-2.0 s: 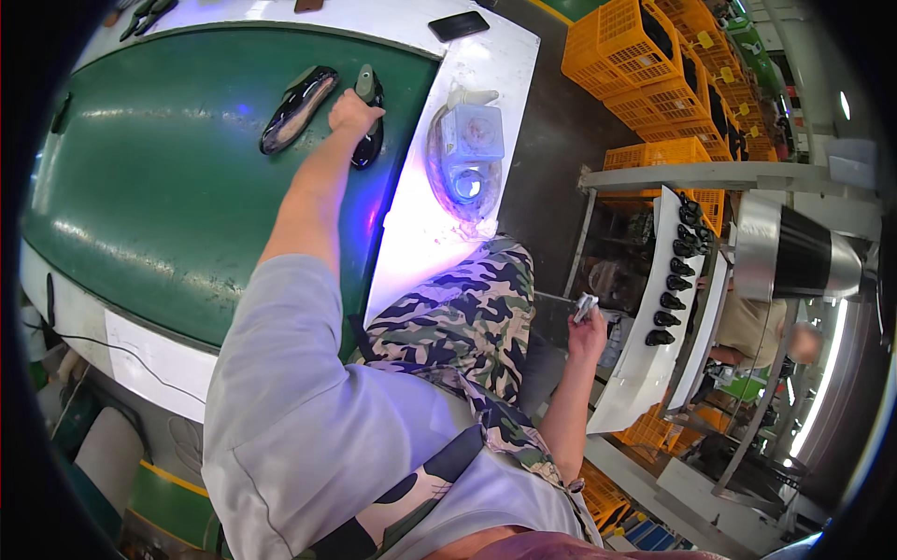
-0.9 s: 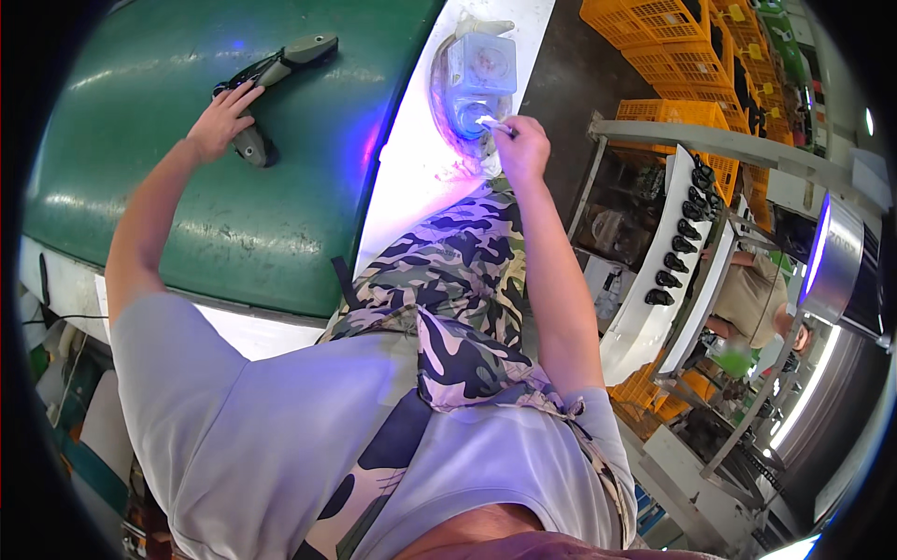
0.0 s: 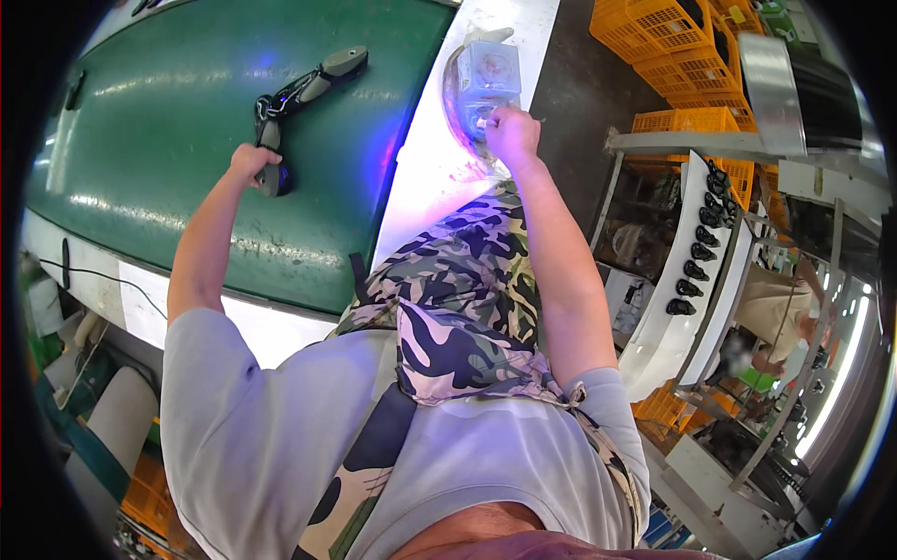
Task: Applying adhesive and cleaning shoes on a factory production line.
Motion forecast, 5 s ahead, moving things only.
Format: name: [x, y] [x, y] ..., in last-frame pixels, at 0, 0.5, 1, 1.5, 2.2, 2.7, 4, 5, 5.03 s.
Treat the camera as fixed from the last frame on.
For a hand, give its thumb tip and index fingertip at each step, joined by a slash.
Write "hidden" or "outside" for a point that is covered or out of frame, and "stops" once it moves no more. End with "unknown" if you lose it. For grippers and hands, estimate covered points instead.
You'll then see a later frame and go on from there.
small adhesive brush with white pad: [486, 122] [496, 130] [527, 123] [526, 106] [517, 141] [549, 137] [493, 157] [516, 203] [520, 203]
large glossy black shoe on last: [269, 147] [305, 187] [389, 123] [437, 205] [437, 169] [459, 147] [436, 180] [430, 174] [431, 171]
left hand: [273, 160]/[265, 164] [287, 184]/[305, 168] [415, 141]/[415, 106] [449, 171]/[447, 152] [436, 149]/[458, 112] [433, 176]/[459, 127] [426, 196]/[443, 175] [423, 143]/[442, 147] [423, 142]/[442, 147]
right hand: [487, 126]/[491, 123] [501, 130]/[509, 131] [535, 118]/[545, 121] [532, 109]/[545, 110] [519, 140]/[535, 139] [547, 138]/[562, 138] [496, 158]/[511, 157] [517, 212]/[538, 213] [519, 214]/[540, 216]

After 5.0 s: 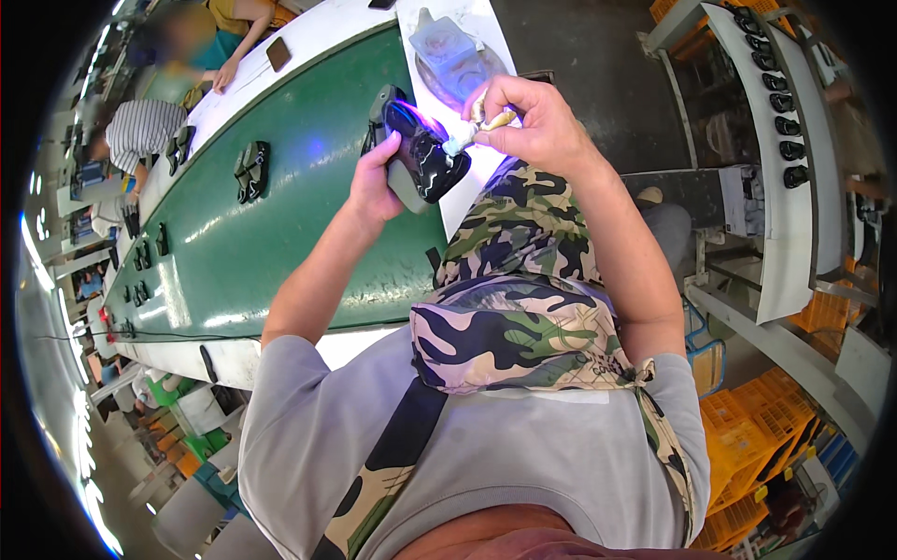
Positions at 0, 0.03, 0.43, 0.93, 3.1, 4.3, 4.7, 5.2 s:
small adhesive brush with white pad: [474, 130] [475, 128] [490, 123] [578, 92] [655, 165] [635, 138] [622, 125] [530, 64]
large glossy black shoe on last: [425, 154] [425, 152] [427, 156] [439, 107] [823, 150] stops
large glossy black shoe on last: [383, 115] [383, 115] [383, 115] [383, 115] [383, 115] [367, 180] [363, 183] [365, 110]
left hand: [399, 133]/[425, 128] [399, 133]/[426, 128] [395, 132]/[430, 127] [418, 85]/[463, 84] [415, 123]/[394, 102] [374, 200]/[368, 171] [372, 184]/[367, 184] [401, 125]/[383, 96]
right hand: [482, 138]/[502, 126] [484, 138]/[503, 127] [498, 134]/[518, 124] [578, 98]/[592, 99] [663, 166]/[663, 166] [647, 137]/[649, 139] [628, 118]/[636, 124] [530, 64]/[542, 59]

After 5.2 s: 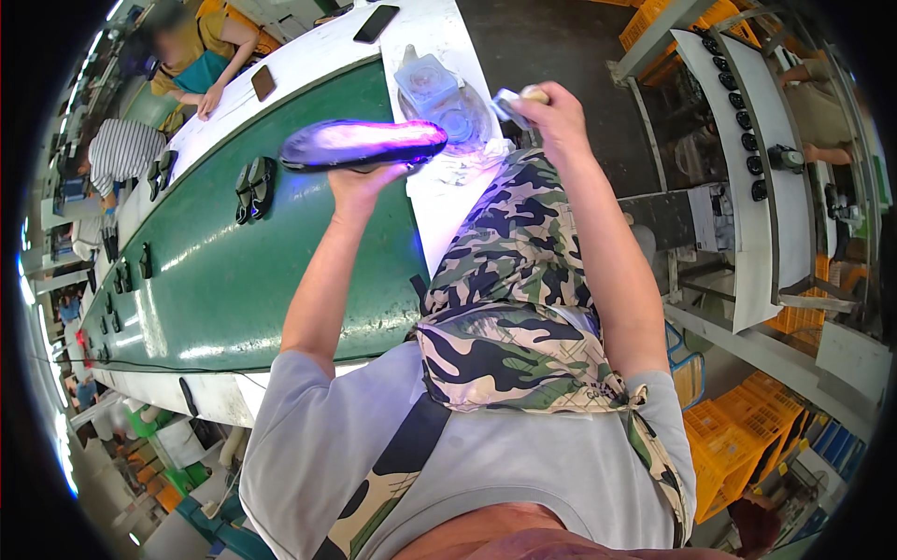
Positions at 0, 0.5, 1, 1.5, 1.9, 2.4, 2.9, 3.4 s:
small adhesive brush with white pad: [516, 104] [437, 79] [434, 123] [464, 112] [467, 104] [456, 143] [457, 177] [474, 178]
large glossy black shoe on last: [364, 144] [399, 195] [406, 172] [426, 163] [426, 193] [424, 195] [413, 189] [416, 192]
left hand: [396, 160]/[379, 131] [390, 175]/[386, 148] [392, 157]/[389, 128] [413, 200]/[410, 157] [420, 229]/[424, 189] [418, 193]/[431, 178] [395, 168]/[413, 169] [391, 170]/[417, 172]
right hand: [516, 104]/[527, 98] [437, 81]/[450, 73] [435, 117]/[449, 109] [460, 112]/[474, 103] [466, 107]/[481, 99] [454, 147]/[467, 138] [459, 181]/[475, 170] [476, 185]/[494, 175]

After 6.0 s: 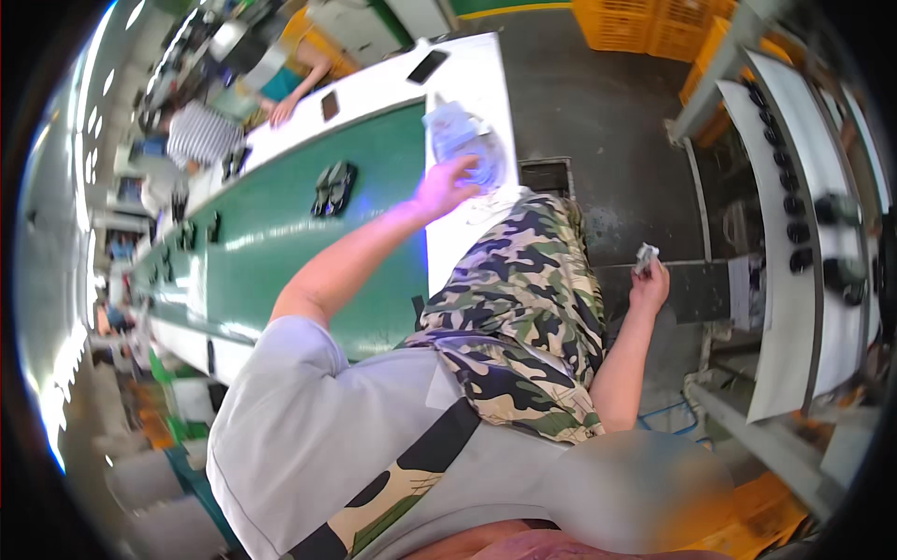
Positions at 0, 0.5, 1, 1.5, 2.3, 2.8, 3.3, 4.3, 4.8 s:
small adhesive brush with white pad: [645, 259] [666, 260] [677, 251] [530, 168] [490, 170] [511, 174] [508, 172] [458, 162] [457, 183]
small glossy black shoe on last: [324, 190] [324, 190] [316, 195] [317, 233] [312, 233] [367, 235] [347, 199] [363, 219] [391, 209]
small glossy black shoe on last: [342, 189] [342, 189] [344, 185] [332, 211] [344, 237] stops
left hand: [492, 189]/[493, 159] [358, 207]/[338, 196] [360, 190]/[346, 177] [333, 248]/[337, 243] [359, 228]/[343, 226] [397, 261]/[384, 245] [395, 213]/[396, 200] [421, 203]/[415, 179] [428, 199]/[424, 172]
right hand: [651, 253]/[651, 252] [674, 253]/[673, 253] [683, 246]/[688, 247] [530, 165]/[537, 163] [494, 173]/[493, 171] [514, 173]/[522, 171] [510, 163]/[518, 163] [461, 160]/[471, 154] [456, 179]/[466, 171]

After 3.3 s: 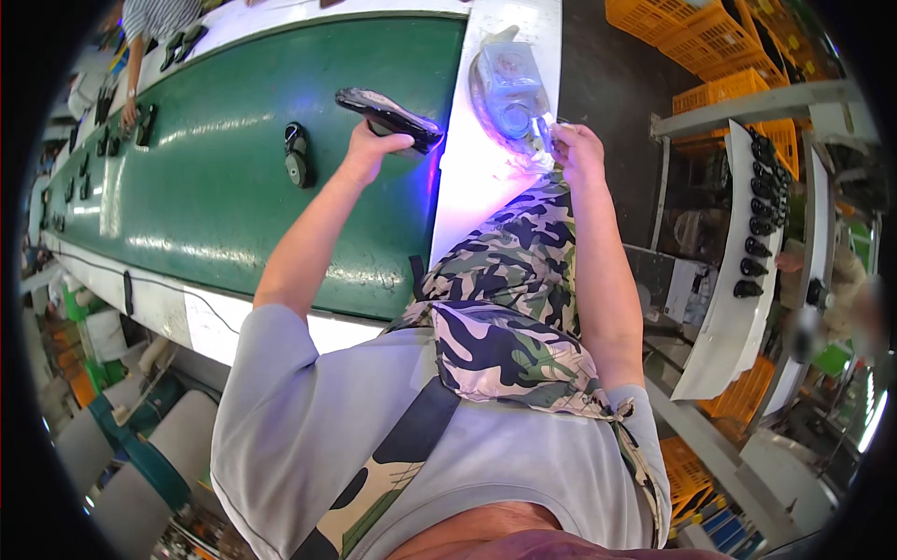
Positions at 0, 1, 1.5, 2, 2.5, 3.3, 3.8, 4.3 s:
small adhesive brush with white pad: [547, 133] [540, 118] [539, 145] [556, 140] [550, 134] [524, 156] [524, 181] [544, 190]
small glossy black shoe on last: [390, 119] [532, 197] [526, 177] [524, 172] [508, 187] [510, 193] [505, 188] [509, 200]
left hand: [406, 141]/[406, 124] [489, 153]/[507, 127] [484, 145]/[503, 117] [477, 170]/[493, 138] [463, 209]/[482, 167] [479, 181]/[492, 172] [475, 153]/[484, 164] [467, 153]/[486, 169]
right hand: [553, 124]/[560, 128] [545, 117]/[557, 116] [542, 141]/[552, 135] [554, 143]/[567, 139] [552, 134]/[565, 134] [526, 157]/[540, 155] [526, 185]/[540, 181] [544, 199]/[562, 195]

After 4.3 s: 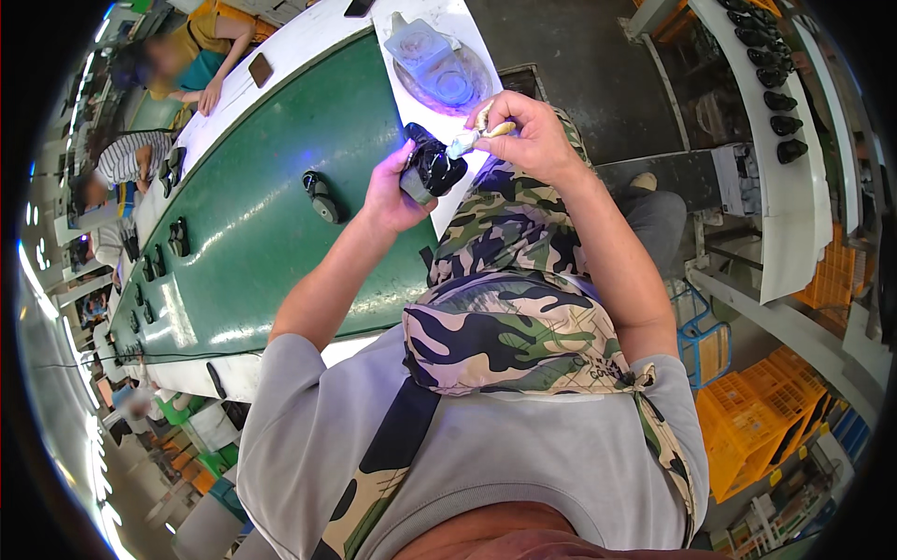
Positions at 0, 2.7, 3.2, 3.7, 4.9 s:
small adhesive brush with white pad: [475, 137] [636, 150] [628, 172] [615, 123] [478, 94]
small glossy black shoe on last: [322, 197] [322, 197] [342, 189] [347, 162] [430, 146]
left hand: [407, 141]/[434, 146] [419, 100]/[403, 81] [363, 185]/[330, 193] [347, 160]/[353, 155] [435, 128]/[434, 99]
right hand: [480, 146]/[496, 133] [642, 151]/[646, 153] [634, 166]/[637, 167] [617, 114]/[624, 116] [474, 90]/[488, 83]

